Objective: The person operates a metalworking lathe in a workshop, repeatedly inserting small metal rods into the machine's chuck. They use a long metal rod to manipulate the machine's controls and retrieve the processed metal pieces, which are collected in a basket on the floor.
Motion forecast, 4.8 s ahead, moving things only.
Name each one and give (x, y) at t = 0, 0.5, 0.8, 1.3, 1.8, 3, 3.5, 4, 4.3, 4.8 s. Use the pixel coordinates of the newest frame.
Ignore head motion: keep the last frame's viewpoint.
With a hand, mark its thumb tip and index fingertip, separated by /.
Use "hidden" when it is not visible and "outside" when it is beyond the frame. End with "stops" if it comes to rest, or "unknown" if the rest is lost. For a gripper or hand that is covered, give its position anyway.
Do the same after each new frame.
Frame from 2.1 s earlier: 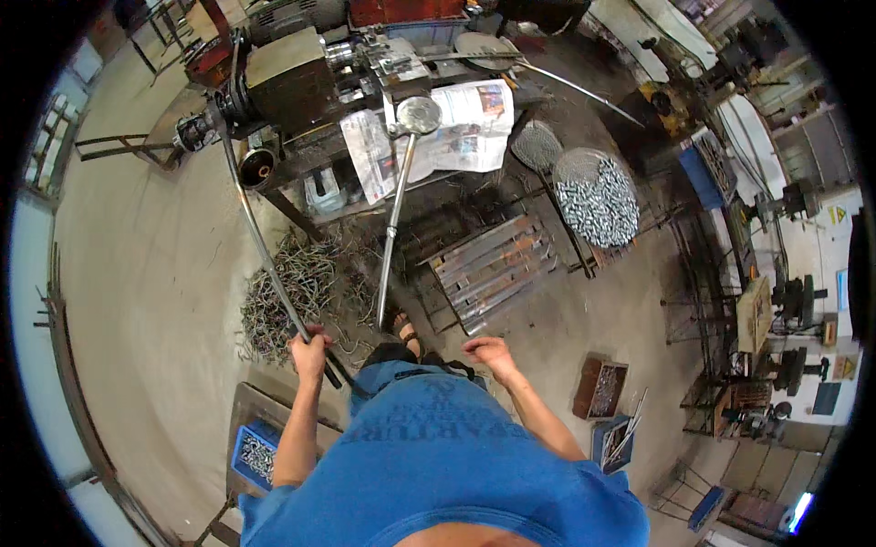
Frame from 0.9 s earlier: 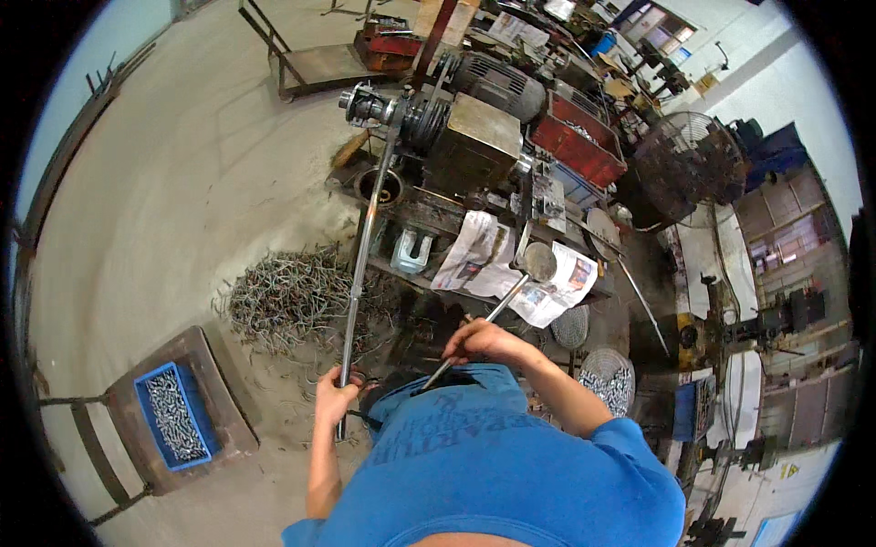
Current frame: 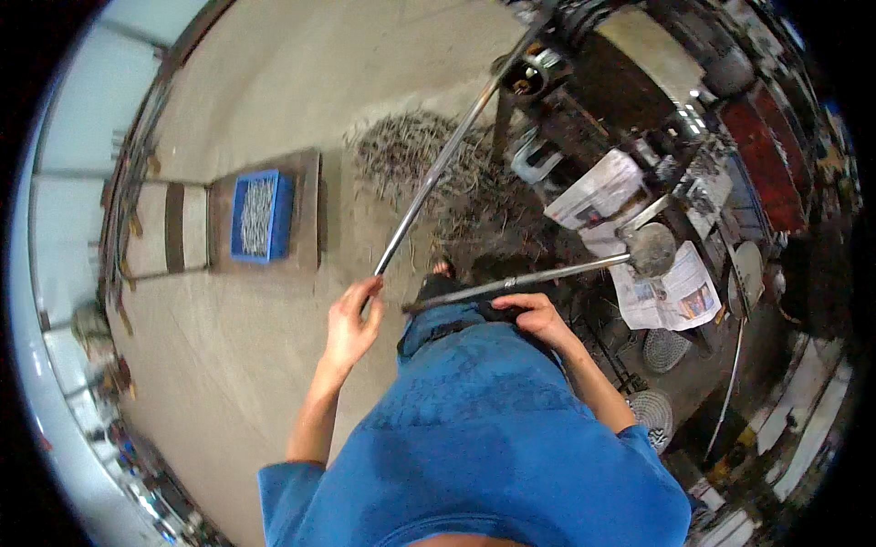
long bent steel clamping lever: (446, 153) (425, 121) stops
steel feed lever on small disc: (517, 282) (580, 269) (592, 263) (596, 267) (634, 290) (528, 278) (538, 276) stops
lathe carriage with tool posts: (701, 185) (702, 177) (704, 177) (718, 187) (715, 196) (677, 174) (695, 179) stops
left hand: (379, 301)/(377, 279) (495, 299)/(499, 265) (521, 273)/(529, 262) (512, 269)/(512, 263) (536, 257)/(542, 241) (469, 290)/(467, 299) (509, 244)/(513, 253) (477, 267)/(478, 267) (476, 264)/(476, 265) (512, 276)/(514, 273)
right hand: (520, 323)/(499, 304) (583, 329)/(577, 316) (573, 348)/(572, 350) (585, 359)/(580, 361) (585, 343)/(580, 345) (569, 359)/(565, 365) (615, 339)/(613, 341) (635, 387)/(639, 383) (644, 433)/(649, 433) (645, 429)/(650, 429)

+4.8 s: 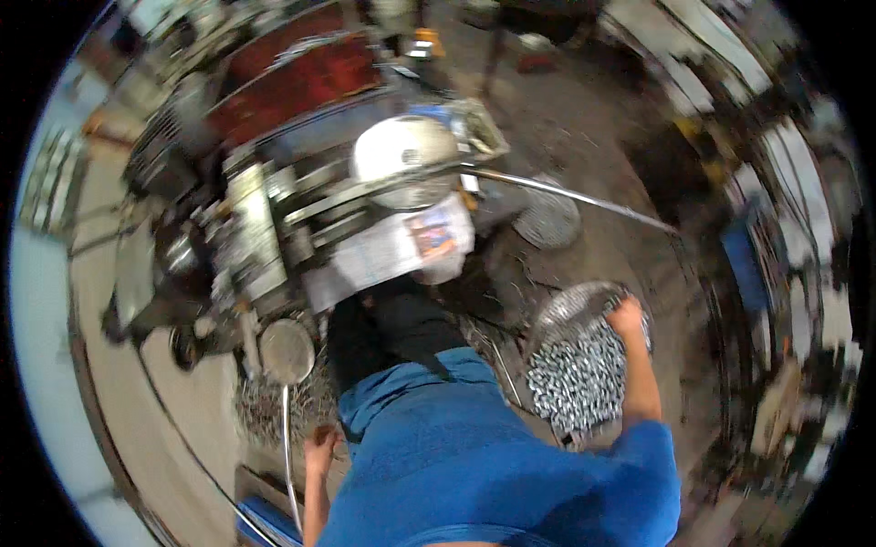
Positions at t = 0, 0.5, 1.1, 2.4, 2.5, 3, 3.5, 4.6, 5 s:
long bent steel clamping lever: (189, 444) (189, 444) (189, 444) (191, 426) (192, 426) (172, 435) stops
steel feed lever on small disc: (287, 451) (287, 451) (287, 451) (287, 451) (287, 451) (287, 451) (287, 451) (295, 424) (297, 421)
steel feed lever on large disc: (575, 196) (575, 196) (575, 196) (575, 196) (575, 196) (575, 196) (575, 196) (509, 264) (501, 267)
small black switch handle: hidden hidden hidden hidden hidden hidden (247, 358) (214, 361) (214, 361)
short shiny metal rod: (619, 301) (495, 278) (307, 336) (224, 217) (222, 220) (223, 212) (223, 228) stops
left hand: (331, 432)/(333, 426) (302, 407)/(312, 388) (292, 364)/(297, 356) (215, 441)/(204, 441) (214, 445)/(206, 444) (182, 455)/(180, 452) (266, 360)/(254, 359) (307, 437)/(308, 426) (308, 438)/(309, 429)
right hand: (611, 313)/(616, 304) (498, 322)/(489, 289) (332, 392)/(299, 375) (231, 238)/(228, 232) (226, 242)/(225, 235) (227, 247)/(223, 237) (422, 204)/(405, 181) (535, 329)/(542, 318) (531, 329)/(539, 319)

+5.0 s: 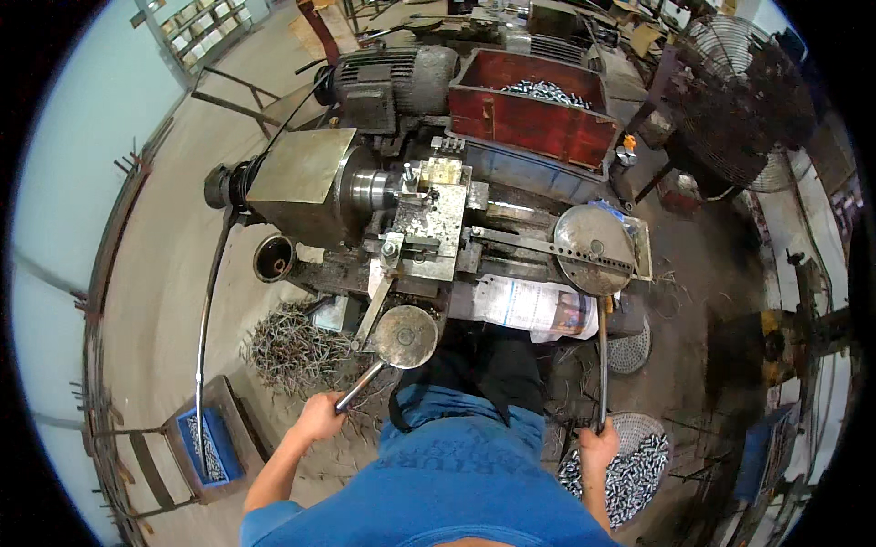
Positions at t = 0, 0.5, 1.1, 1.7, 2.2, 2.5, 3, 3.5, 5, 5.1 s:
long bent steel clamping lever: (204, 328) (204, 328) (204, 328) (204, 328) (236, 325) (236, 330) (232, 317) (218, 298) (226, 350) (226, 350)
steel feed lever on small disc: (350, 395) (332, 418) stops
steel feed lever on large disc: (602, 369) (684, 330) (687, 337) stops
short shiny metal rod: (397, 190) (397, 190) (397, 190) (403, 184) (391, 186) (436, 144) hidden hidden hidden hidden
short shiny metal rod: hidden hidden hidden hidden hidden hidden hidden (619, 464) (440, 326) (433, 325)
left hand: (342, 413)/(348, 406) (314, 324)/(305, 315) (331, 314)/(318, 315) (195, 306)/(192, 305) (253, 350)/(240, 360) (251, 357)/(243, 359) (242, 314)/(244, 315) (232, 306)/(233, 308) (428, 318)/(451, 332) (432, 319)/(440, 330)
right hand: (590, 429)/(599, 424) (679, 338)/(701, 319) (617, 355)/(622, 338) (409, 206)/(408, 199) (396, 207)/(398, 202) (437, 176)/(442, 165) (647, 282)/(651, 253) (613, 467)/(616, 466) (466, 376)/(443, 337) (456, 369)/(436, 340)

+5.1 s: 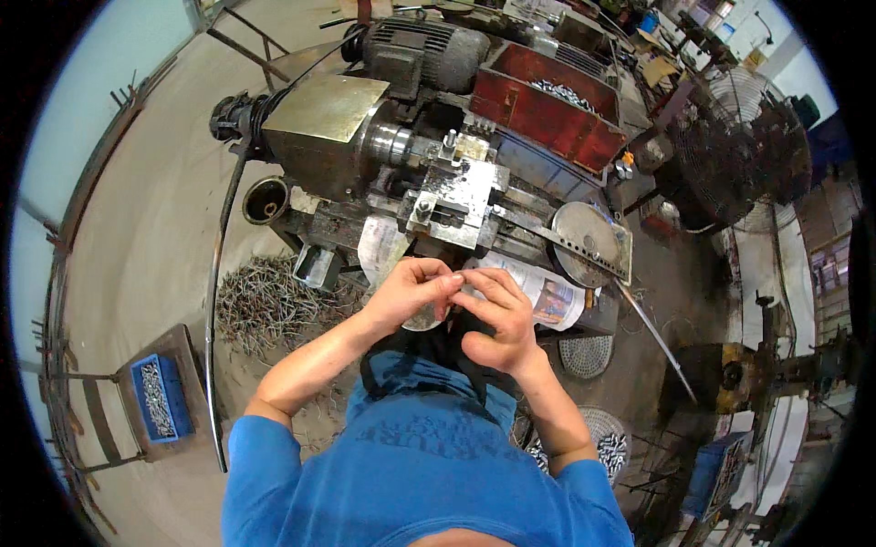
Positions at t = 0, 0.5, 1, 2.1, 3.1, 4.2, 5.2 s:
steel feed lever on small disc: (319, 376) (319, 376) (319, 376) (319, 376) (319, 376) (335, 359) (321, 372)
steel feed lever on large disc: (658, 339) (658, 339) (658, 339) (658, 339) (646, 349) (610, 354) (663, 343)
small black switch handle: hidden hidden hidden hidden (297, 240) (297, 240) (317, 262)
short shiny metal rod: (458, 283) (416, 247) (417, 147) stops
left hand: (457, 277)/(458, 291) (423, 259)/(410, 259) (203, 286)/(195, 278) (196, 256)/(189, 246) (317, 341)/(318, 324) (333, 367)/(337, 358) (322, 267)/(310, 274)
right hand: (473, 330)/(461, 298) (443, 293)/(425, 263) (429, 176)/(428, 166) (440, 184)/(432, 163) (642, 365)/(652, 356) (607, 399)/(619, 393) (568, 373)/(575, 360)

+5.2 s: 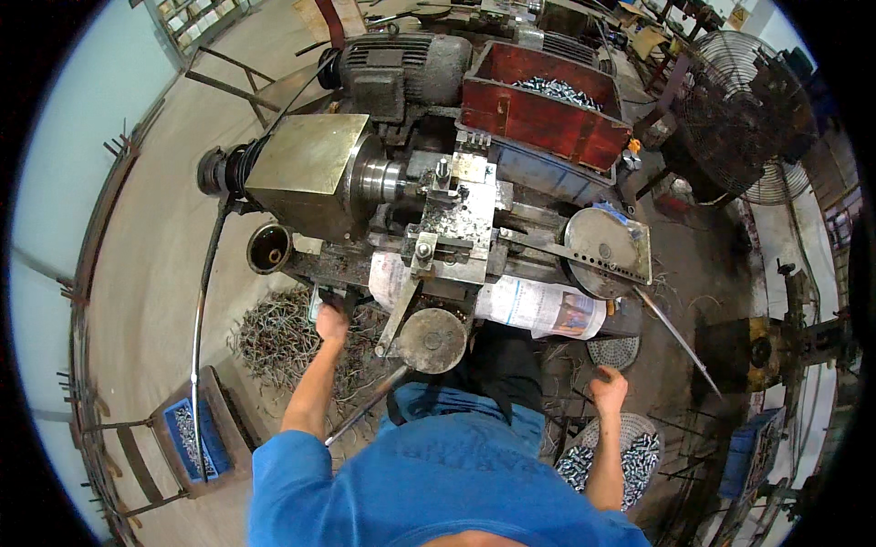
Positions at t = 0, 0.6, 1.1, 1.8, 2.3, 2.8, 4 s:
long bent steel clamping lever: (200, 312) (200, 312) (221, 332) (233, 311) (213, 315) (213, 303) (216, 356)
short shiny metal rod: (408, 181) (408, 181) (403, 178) (542, 89) hidden hidden hidden
short shiny metal rod: hidden hidden hidden hidden hidden (602, 454) (452, 316)
left hand: (337, 303)/(326, 311) (261, 292)/(257, 281) (235, 342)/(221, 350) (247, 324)/(247, 326) (227, 324)/(228, 323) (226, 309)/(227, 310) (454, 325)/(438, 325)
right hand: (595, 381)/(602, 367) (488, 228)/(480, 200) (415, 204)/(415, 197) (544, 127)/(536, 91) (662, 361)/(667, 341) (600, 457)/(603, 458) (475, 365)/(450, 336)

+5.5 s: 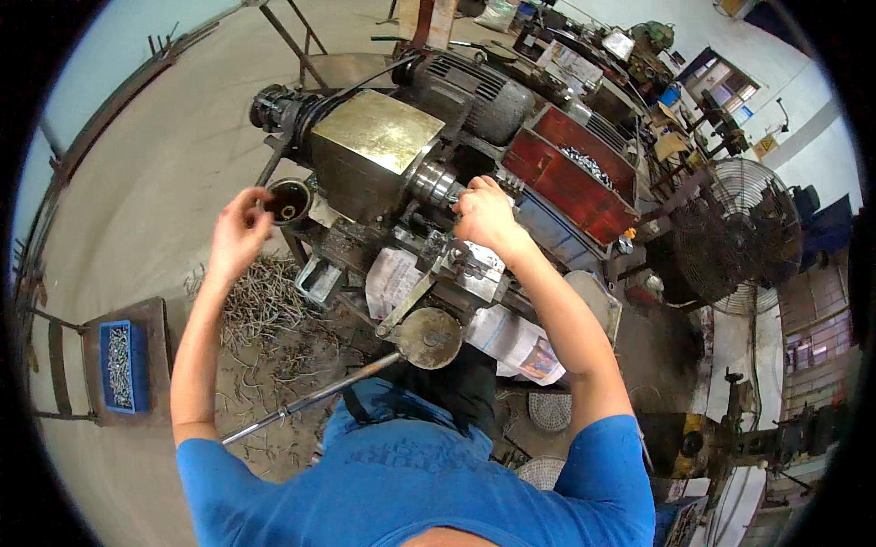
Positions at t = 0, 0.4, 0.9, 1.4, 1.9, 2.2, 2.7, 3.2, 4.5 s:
long bent steel clamping lever: (230, 267) (217, 272) (172, 234) (193, 234) stops
steel feed lever on small disc: (308, 401) (308, 401) (308, 401) (308, 401) (308, 401) (308, 401) (331, 371) (322, 376) (305, 392)
steel feed lever on large disc: (641, 408) (641, 408) (641, 408) (641, 408) (626, 409) (596, 424) (560, 411) (593, 418) (637, 398)
lathe carriage with tool posts: (479, 260) (479, 260) (479, 260) (479, 260) (479, 260) (482, 235) (468, 236) (481, 237) (478, 236)
small black switch handle: hidden hidden hidden (308, 273) (306, 266) (318, 247) (318, 247) (318, 247) (304, 267)
left hand: (266, 214)/(267, 199) (227, 307)/(210, 280) (152, 257)/(153, 247) (312, 289)/(302, 276) (292, 277)/(284, 276) (307, 335)/(312, 330) (336, 381)/(343, 365) (335, 386)/(340, 372) (301, 287)/(294, 278)
right hand: (466, 227)/(462, 214) (450, 220)/(448, 207) (454, 221)/(451, 207) (565, 309)/(566, 286) (616, 418)/(630, 405) (591, 446)/(600, 443) (532, 456)/(540, 455) (590, 445)/(606, 435) (569, 338)/(574, 318)

